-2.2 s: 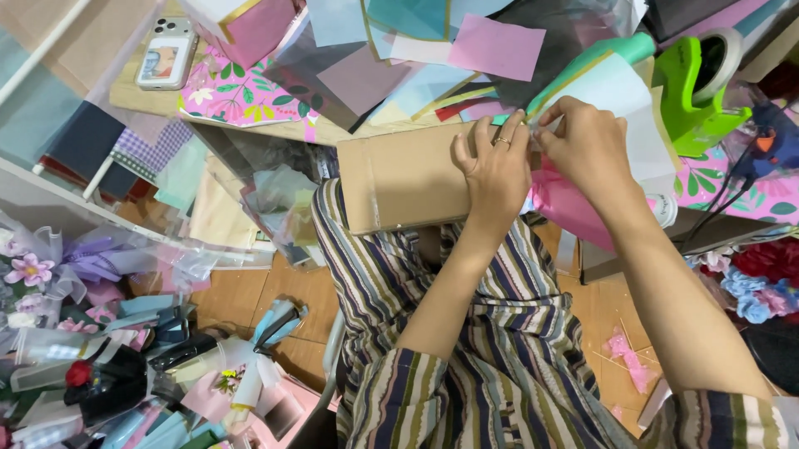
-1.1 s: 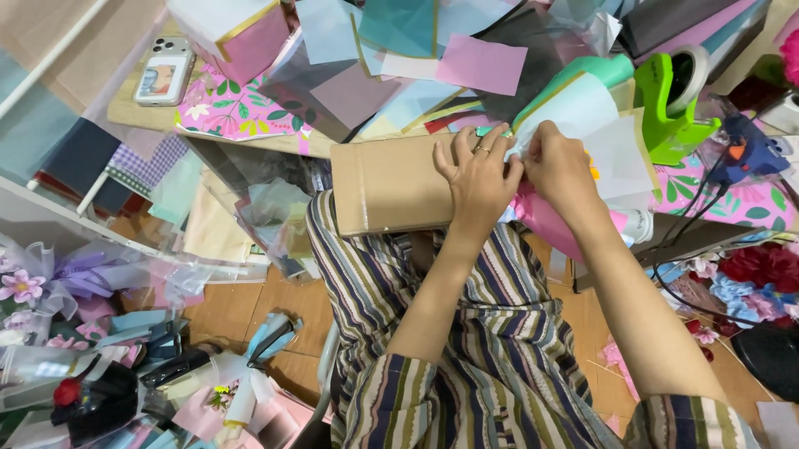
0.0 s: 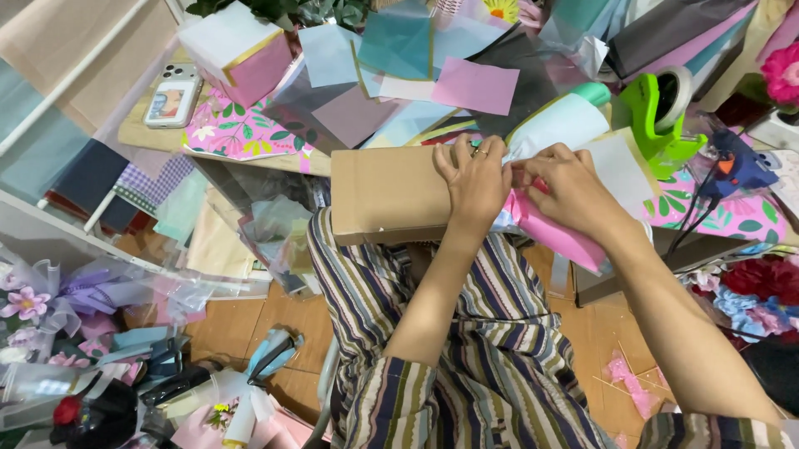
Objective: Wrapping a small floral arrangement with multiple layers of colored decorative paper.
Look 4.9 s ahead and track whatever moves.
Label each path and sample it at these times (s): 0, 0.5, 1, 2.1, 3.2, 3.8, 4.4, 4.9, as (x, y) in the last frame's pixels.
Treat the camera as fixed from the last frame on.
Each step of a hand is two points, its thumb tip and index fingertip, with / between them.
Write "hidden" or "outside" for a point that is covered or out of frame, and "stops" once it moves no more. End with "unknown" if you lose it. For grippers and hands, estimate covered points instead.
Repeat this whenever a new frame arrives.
sunflower bouquet on cardboard base: (497, 187) (489, 185) (492, 184) (503, 218) (322, 223) (336, 226) (321, 229) (317, 224)
stack of assorted paper sheets: (464, 97) (464, 97) (464, 97) (464, 97) (464, 97) (464, 97) (464, 97) (443, 74)
left hand: (509, 166)/(501, 158) (510, 159)/(501, 143) (511, 158)/(503, 140) (519, 196)/(495, 164) (293, 235)/(290, 240) (315, 240)/(307, 249) (299, 243)/(291, 250) (295, 245)/(291, 254)
right hand: (531, 193)/(531, 191) (522, 197)/(526, 189) (522, 213)/(525, 203) (514, 256)/(515, 226) (494, 156)/(490, 148) (482, 162)/(477, 146) (452, 130)/(446, 119) (443, 122)/(439, 110)

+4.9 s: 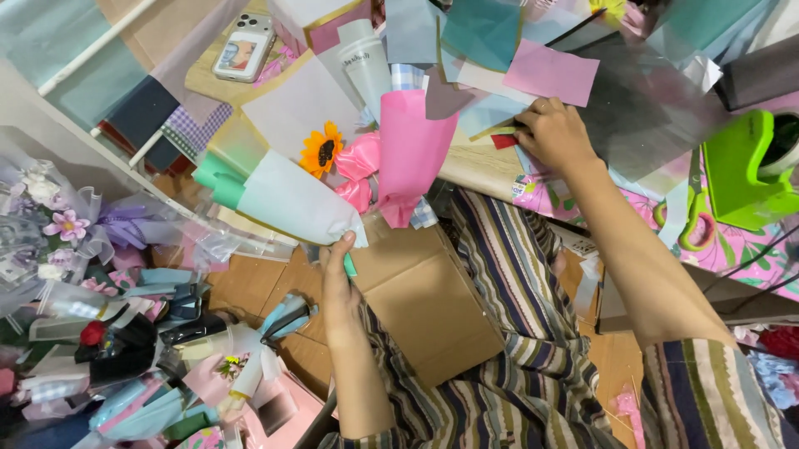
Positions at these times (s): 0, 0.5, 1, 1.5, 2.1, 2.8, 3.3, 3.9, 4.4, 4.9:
sunflower bouquet on cardboard base: (372, 215) (373, 221) (386, 224) (390, 222) (388, 215) (374, 218) stops
teal green wrapping sheet: hidden hidden hidden hidden hidden hidden (504, 128) (522, 108) (541, 87) (523, 147)
stack of assorted paper sheets: (534, 85) (529, 91) (530, 83) (534, 74) (559, 52) (524, 89) (529, 84) (523, 94) (522, 53) (524, 91)
left hand: (348, 232)/(339, 238) (358, 234)/(342, 231) (377, 246)/(347, 227) (364, 247)/(361, 235) (368, 239)/(364, 233) (359, 235)/(347, 246) (357, 233)/(344, 246) (354, 239)/(351, 237) (355, 240)/(352, 233) (359, 233)/(347, 239)
right hand: (520, 134)/(518, 121) (519, 140)/(515, 121) (521, 122)/(524, 118) (577, 87)/(583, 81) (613, 70)/(622, 68) (538, 137)/(532, 112) (534, 127)/(537, 118) (567, 152)/(590, 75) (600, 113)/(607, 89) (539, 170)/(534, 139)

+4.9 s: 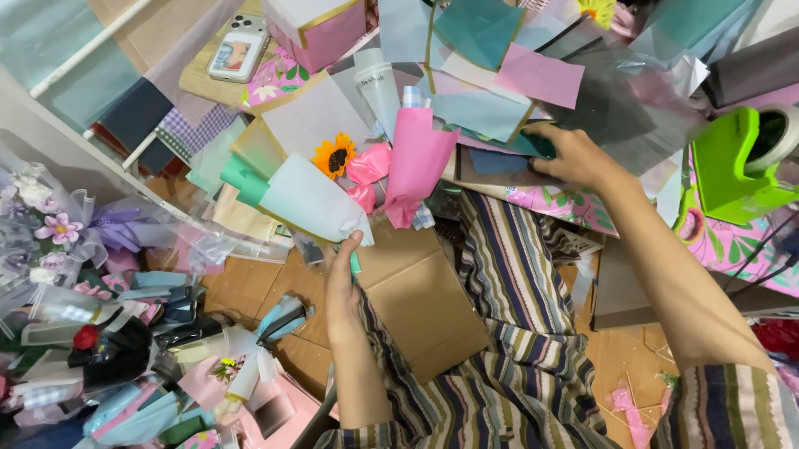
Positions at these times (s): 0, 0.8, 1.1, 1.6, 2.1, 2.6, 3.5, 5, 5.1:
sunflower bouquet on cardboard base: (372, 216) (374, 217) (375, 216) (387, 214) (489, 141) (516, 135) (546, 194) stops
teal green wrapping sheet: (518, 143) (521, 94) (604, 72) (728, 49) (726, 91) (715, 185) outside (516, 266) (515, 284)
slate blue gold-edged sheet: (511, 126) (521, 134) (554, 137) (623, 143) (621, 178) (637, 110) (731, 201) (596, 340) (584, 363)
pink gold-striped wrapping sheet: (481, 143) (496, 114) (541, 70) (630, 64) (650, 101) (767, 93) (777, 138) (396, 270) (428, 312)
stack of assorted paper sheets: (518, 87) (743, 153) stops
left hand: (356, 231)/(344, 238) (361, 230)/(347, 242) (356, 237)/(355, 229) (378, 229)/(360, 232) (443, 163)/(459, 156) (486, 135)/(470, 133) (555, 200)/(483, 149) (355, 319)/(419, 277) (390, 326)/(444, 287)
right hand: (534, 166)/(529, 136) (564, 112)/(561, 108) (593, 97)/(595, 80) (658, 95)/(649, 87) (689, 127)/(681, 113) outside (736, 198)/(754, 168) (598, 280)/(600, 291) (588, 288)/(580, 270)

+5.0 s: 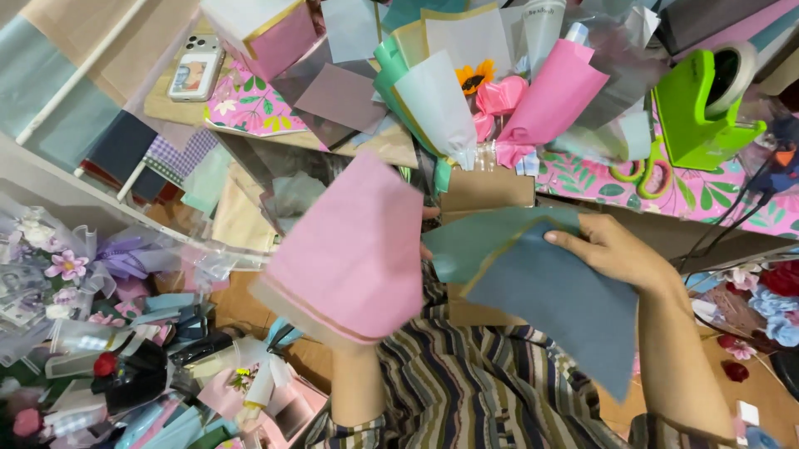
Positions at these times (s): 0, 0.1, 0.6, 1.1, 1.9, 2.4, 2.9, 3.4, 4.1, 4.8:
teal green wrapping sheet: (481, 239) (479, 256) (485, 217) (482, 204) (492, 216) (508, 240) (547, 266) (506, 223) (475, 192) (473, 255)
slate blue gold-edged sheet: (562, 297) (550, 320) (561, 325) (518, 305) (537, 309) (513, 326) (484, 324) (448, 302) (509, 291) (575, 278)
pink gold-striped wrapping sheet: (350, 256) (383, 290) (438, 321) (302, 286) (435, 310) (451, 308) (515, 174) (655, 84) (629, 100) (629, 100)
left hand: (316, 307)/(375, 260) (349, 309)/(399, 266) (404, 279)/(423, 257) (338, 262)/(367, 286) (490, 284)/(501, 266) (450, 248)/(436, 230) (477, 272)/(484, 247) (479, 268)/(488, 245) (487, 264)/(463, 219) (440, 244)/(454, 224)
right hand: (556, 239)/(562, 250) (546, 248)/(539, 232) (522, 239)/(509, 225) (518, 223)/(514, 214) (533, 232)/(521, 233) (523, 253)/(498, 236) (576, 204)/(573, 164) (685, 115)/(734, 113) (613, 174)/(607, 154) (596, 265)/(592, 252)

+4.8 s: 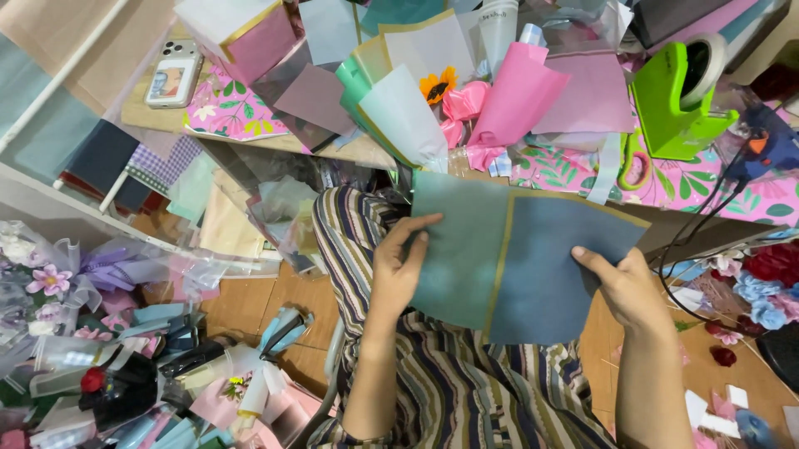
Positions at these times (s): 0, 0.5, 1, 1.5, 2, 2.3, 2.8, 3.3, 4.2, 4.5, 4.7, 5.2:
teal green wrapping sheet: (459, 249) (418, 265) (444, 305) (444, 310) (450, 303) (454, 292) (478, 316) (477, 319) (478, 306) (489, 281) (500, 257) (520, 250)
slate blue gold-edged sheet: (562, 268) (603, 264) (592, 254) (568, 262) (563, 255) (540, 293) stops
left hand: (425, 240)/(439, 219) (376, 227)/(370, 195) (446, 252)/(446, 235) (459, 257)/(451, 236) (434, 261)/(431, 230) (438, 261)/(446, 232) (478, 281)/(489, 268) (479, 277)/(490, 268) (473, 286)/(466, 281) (462, 267)/(460, 262) (450, 237)/(422, 196) (516, 283)/(491, 218)
right hand: (584, 254)/(580, 241) (628, 249)/(625, 245) (612, 238)/(615, 231) (554, 241)/(554, 241) (566, 236)/(575, 204) (538, 256)/(539, 213) (517, 263)/(503, 234) (524, 269)/(517, 261) (543, 261)/(536, 253) (536, 290)/(528, 255) (556, 256)/(545, 257) (555, 260)/(542, 252)

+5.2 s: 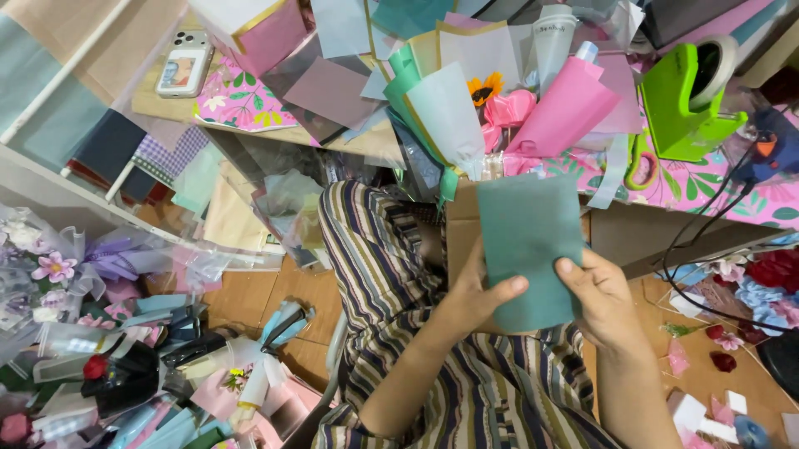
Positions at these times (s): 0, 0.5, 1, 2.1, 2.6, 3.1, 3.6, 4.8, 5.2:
teal green wrapping sheet: (531, 252) (492, 241) (564, 205) (566, 218) (584, 245) (567, 216) (616, 92) (564, 127) (562, 129)
left hand: (528, 284)/(502, 219) (483, 248)/(478, 223) (508, 260)/(506, 251) (491, 243)/(495, 252) (509, 249)/(515, 254) (506, 252)/(512, 248) (525, 164)/(525, 151) (509, 169)/(503, 173) (515, 178)/(513, 171)
right hand: (566, 262)/(552, 254) (537, 280)/(533, 256) (547, 256)/(547, 249) (572, 266)/(605, 254) (560, 267)/(580, 240) (570, 249)/(579, 219) (576, 153)/(572, 140) (531, 168)/(541, 178) (528, 169)/(540, 178)

